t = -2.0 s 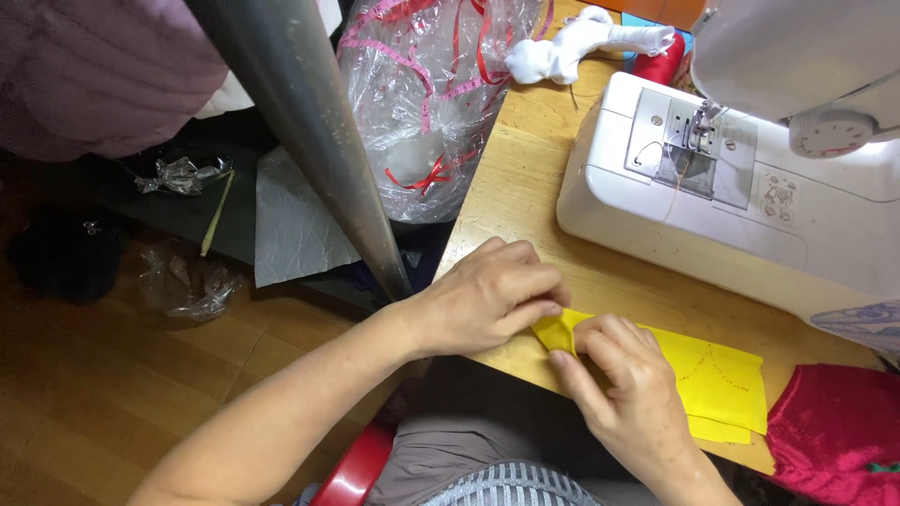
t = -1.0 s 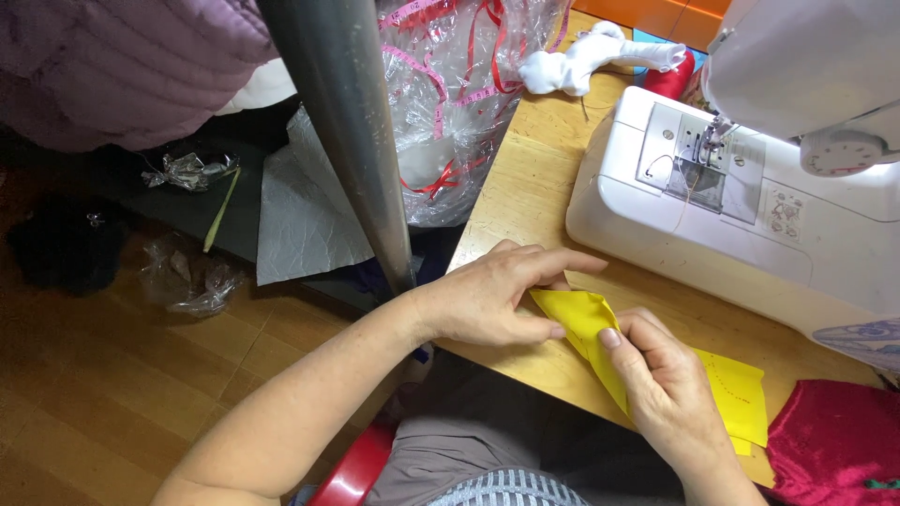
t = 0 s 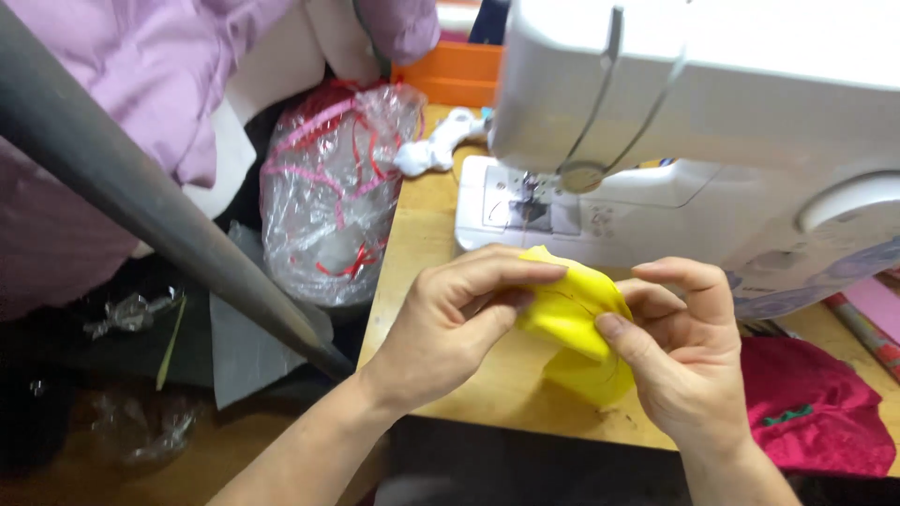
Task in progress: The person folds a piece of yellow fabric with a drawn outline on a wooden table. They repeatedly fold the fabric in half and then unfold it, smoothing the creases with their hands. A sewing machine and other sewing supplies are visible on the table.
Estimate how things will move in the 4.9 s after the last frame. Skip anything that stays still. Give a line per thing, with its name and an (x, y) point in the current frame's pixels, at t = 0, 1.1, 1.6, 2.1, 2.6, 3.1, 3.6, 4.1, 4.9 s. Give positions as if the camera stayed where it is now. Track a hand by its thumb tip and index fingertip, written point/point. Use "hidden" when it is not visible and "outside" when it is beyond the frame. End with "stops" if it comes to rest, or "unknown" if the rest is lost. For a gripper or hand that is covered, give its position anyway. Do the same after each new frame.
yellow fabric with drawn outline: (584, 323) hidden hidden hidden hidden hidden hidden outside outside

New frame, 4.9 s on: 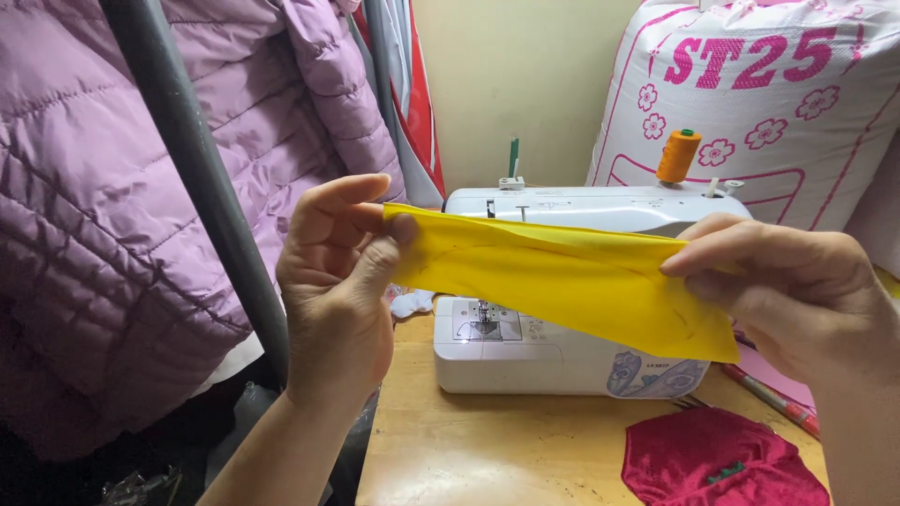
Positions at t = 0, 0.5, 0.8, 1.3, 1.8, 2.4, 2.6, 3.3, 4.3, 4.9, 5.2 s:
yellow fabric with drawn outline: (562, 278) (563, 294) (564, 295) (544, 355) (500, 421) (544, 351) (563, 337) (564, 304) (566, 255) (573, 301) (549, 416)
left hand: (404, 228)/(377, 188) (401, 237)/(365, 229) (411, 251)/(380, 239) (425, 292)/(408, 278) (521, 331)/(530, 320) (466, 264)/(453, 235) (443, 261)/(426, 230) (412, 240)/(390, 221) (363, 196)/(334, 160) (391, 261)/(364, 237) (438, 385)/(428, 371)
right hand: (700, 290)/(676, 271) (690, 337)/(656, 262) (693, 316)/(662, 330) (637, 400)/(606, 346) (525, 464)/(485, 435) (635, 398)/(659, 356) (695, 370)/(677, 367) (698, 364)/(656, 291) (732, 269)/(697, 217) (715, 304)/(689, 261) (629, 419)/(604, 394)

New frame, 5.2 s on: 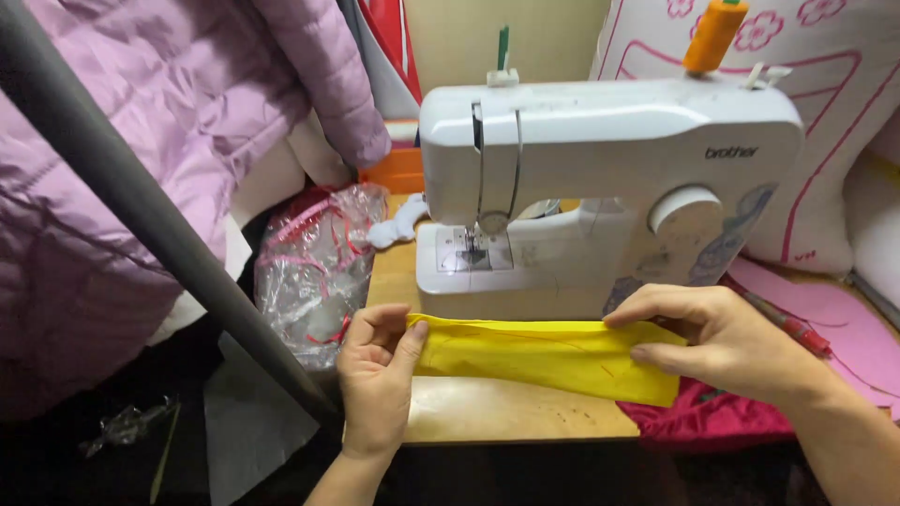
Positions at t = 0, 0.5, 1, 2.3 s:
yellow fabric with drawn outline: (546, 354) (523, 364) (515, 363) (518, 353)
left hand: (420, 326)/(407, 311) (440, 352)/(435, 336) (433, 357)/(433, 335) (522, 369)/(523, 360)
right hand: (634, 354)/(607, 327) (589, 362)/(572, 342) (567, 398)/(566, 392) (611, 400)/(611, 389)

